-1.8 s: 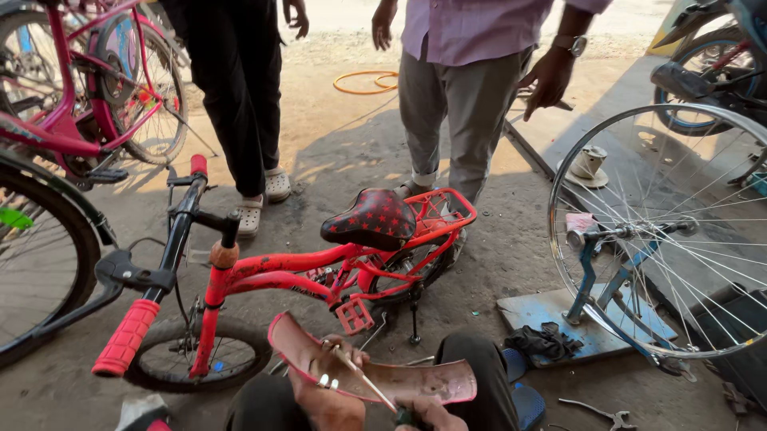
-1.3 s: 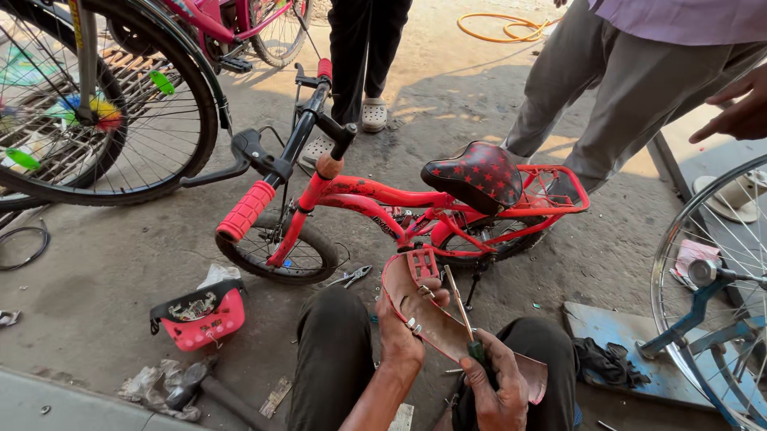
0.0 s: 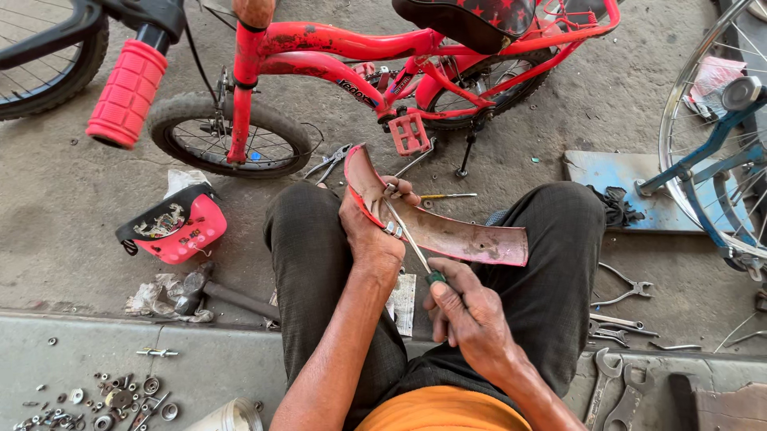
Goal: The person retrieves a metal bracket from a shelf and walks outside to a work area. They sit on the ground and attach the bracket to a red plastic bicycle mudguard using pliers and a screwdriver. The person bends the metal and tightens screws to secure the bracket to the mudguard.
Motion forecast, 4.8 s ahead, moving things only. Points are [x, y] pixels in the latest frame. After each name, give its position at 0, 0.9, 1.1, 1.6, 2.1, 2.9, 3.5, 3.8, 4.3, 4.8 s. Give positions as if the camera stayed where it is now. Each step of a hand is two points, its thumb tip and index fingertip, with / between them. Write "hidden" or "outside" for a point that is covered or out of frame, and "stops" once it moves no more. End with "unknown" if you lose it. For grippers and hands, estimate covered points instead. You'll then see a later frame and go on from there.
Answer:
red plastic mudguard with metal bracket: [425, 230] [429, 243] [424, 231] [460, 241] [465, 232] [453, 245] [460, 246] [453, 240] stops
green-handled screwdriver: [424, 263] [421, 266] [414, 259] [447, 277] [450, 271] [438, 267] [432, 264] [436, 268] [424, 264] [429, 265]
left hand: [358, 174]/[386, 181] [380, 190]/[403, 193] [366, 185]/[392, 186] [392, 198]/[411, 197] [401, 222]/[407, 193] [406, 178]/[408, 193] [395, 181]/[405, 206] [390, 177]/[403, 194] [388, 177]/[401, 196] [398, 175]/[405, 183]
right hand: [438, 287]/[432, 263] [409, 284]/[413, 270] [406, 284]/[412, 269] [441, 301]/[439, 280] [446, 299]/[441, 280] [427, 293]/[433, 279] [423, 287]/[430, 278] [434, 292]/[435, 275] [419, 284]/[415, 277] [423, 284]/[418, 277]

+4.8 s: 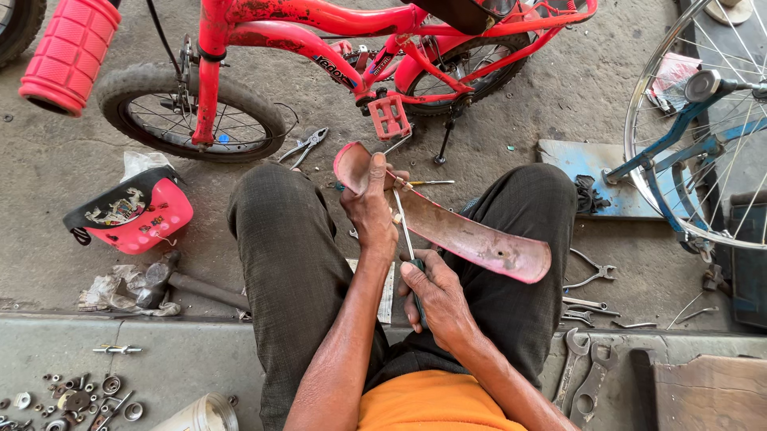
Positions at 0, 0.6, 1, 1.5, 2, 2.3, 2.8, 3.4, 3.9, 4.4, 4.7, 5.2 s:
red plastic mudguard with metal bracket: [434, 224] [422, 219] [412, 220] [407, 220] [394, 214] [409, 214] [416, 215] [409, 222] [409, 221] [415, 225] stops
green-handled screwdriver: [411, 249] [386, 251] [356, 251] [338, 268] [367, 263] [390, 259] [392, 255] [375, 275] [379, 284] [392, 283] [392, 271] [389, 264]
left hand: [379, 156]/[386, 165] [357, 151]/[372, 167] [352, 150]/[367, 168] [350, 148]/[360, 159] [334, 152]/[334, 157] [329, 146]/[342, 160] [345, 146]/[359, 161] [344, 144]/[356, 163] [354, 143]/[367, 165] [363, 145]/[372, 165] [369, 150]/[377, 169] [373, 149]/[383, 174]
right hand: [406, 268]/[400, 261] [397, 266]/[392, 261] [388, 259]/[385, 253] [392, 251]/[393, 241] [318, 309]/[313, 279] [400, 278]/[399, 258] [402, 266]/[401, 253] [399, 258]/[400, 244] [400, 265]/[400, 253] [385, 262]/[385, 265] [380, 271]/[383, 273] [387, 264]/[391, 259]

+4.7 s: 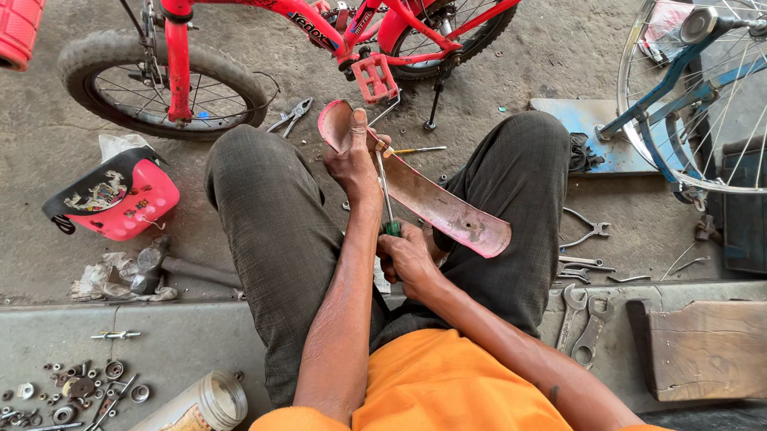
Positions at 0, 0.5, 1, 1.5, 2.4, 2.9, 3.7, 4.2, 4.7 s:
red plastic mudguard with metal bracket: [411, 190] [408, 191] [413, 196] [417, 196] [417, 200] [406, 190] [320, 242] [289, 194] [284, 208]
left hand: [357, 111]/[367, 133] [361, 111]/[374, 137] [373, 112]/[378, 132] [376, 109]/[382, 131] [380, 114]/[387, 139] [366, 99]/[368, 117] [321, 156]/[320, 161] [288, 135]/[300, 141] [282, 127]/[296, 152]
right hand: [377, 238]/[380, 240] [384, 231]/[388, 226] [382, 238]/[383, 241] [378, 237]/[381, 243] [376, 234]/[377, 235] [375, 242]/[384, 254] [386, 235]/[395, 226] [304, 118]/[295, 98] [321, 161]/[318, 143]

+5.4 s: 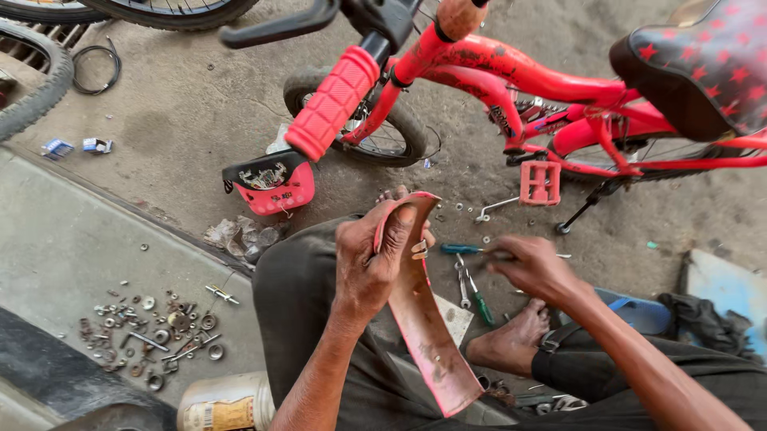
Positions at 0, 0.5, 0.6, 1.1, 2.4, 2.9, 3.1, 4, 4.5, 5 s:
red plastic mudguard with metal bracket: [413, 309] [443, 305] [446, 294] [434, 289] [446, 322] [473, 304] [492, 315] [489, 314] [485, 311] [487, 308]
steel slip-joint pliers: [509, 254] [576, 346] [619, 337] [470, 351] [494, 377] [491, 364] [480, 352] [470, 351] stops
left hand: [414, 210]/[425, 203] [392, 215]/[417, 201] [383, 209]/[410, 203] [393, 231]/[412, 213] [466, 284]/[464, 273] [466, 237]/[466, 226] [461, 239]/[465, 231] [449, 239]/[457, 232] [443, 241]/[452, 229] [446, 245]/[457, 235]
right hand: [494, 267]/[495, 254] [566, 328]/[556, 306] [585, 348]/[575, 316] [477, 409]/[461, 364] [496, 424]/[496, 424] outside/[457, 374] [471, 414]/[444, 356] [456, 399]/[447, 366] [470, 399]/[453, 334] [468, 389]/[445, 339]

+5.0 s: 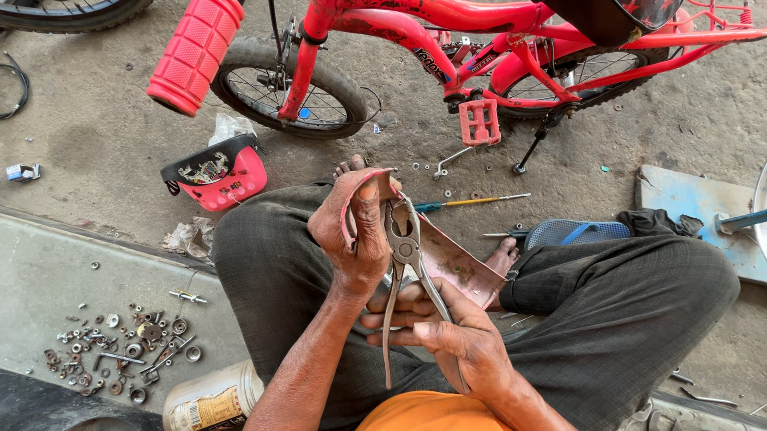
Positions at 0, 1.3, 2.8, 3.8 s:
red plastic mudguard with metal bracket: [423, 239] [429, 245] [424, 249] [414, 275]
steel slip-joint pliers: [410, 278] [418, 283] [422, 292] [464, 310]
left hand: [368, 183]/[384, 175] [392, 192]/[398, 184] [385, 198]/[393, 187] [421, 209]/[420, 203]
right hand: [424, 323]/[399, 284] [431, 325]/[406, 285] [438, 320]/[411, 297] [476, 347]/[462, 332]

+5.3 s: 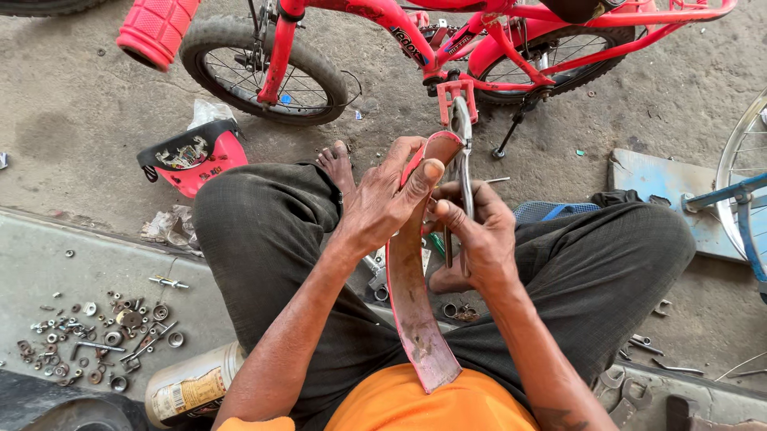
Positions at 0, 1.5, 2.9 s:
red plastic mudguard with metal bracket: [407, 263] [417, 262] [436, 275]
steel slip-joint pliers: [461, 180] [530, 225] [506, 305]
left hand: [430, 168]/[425, 145] [423, 201]/[452, 199] [438, 241]/[456, 234]
right hand: [444, 206]/[444, 191] [510, 260]/[512, 234] [526, 348]/[541, 324]

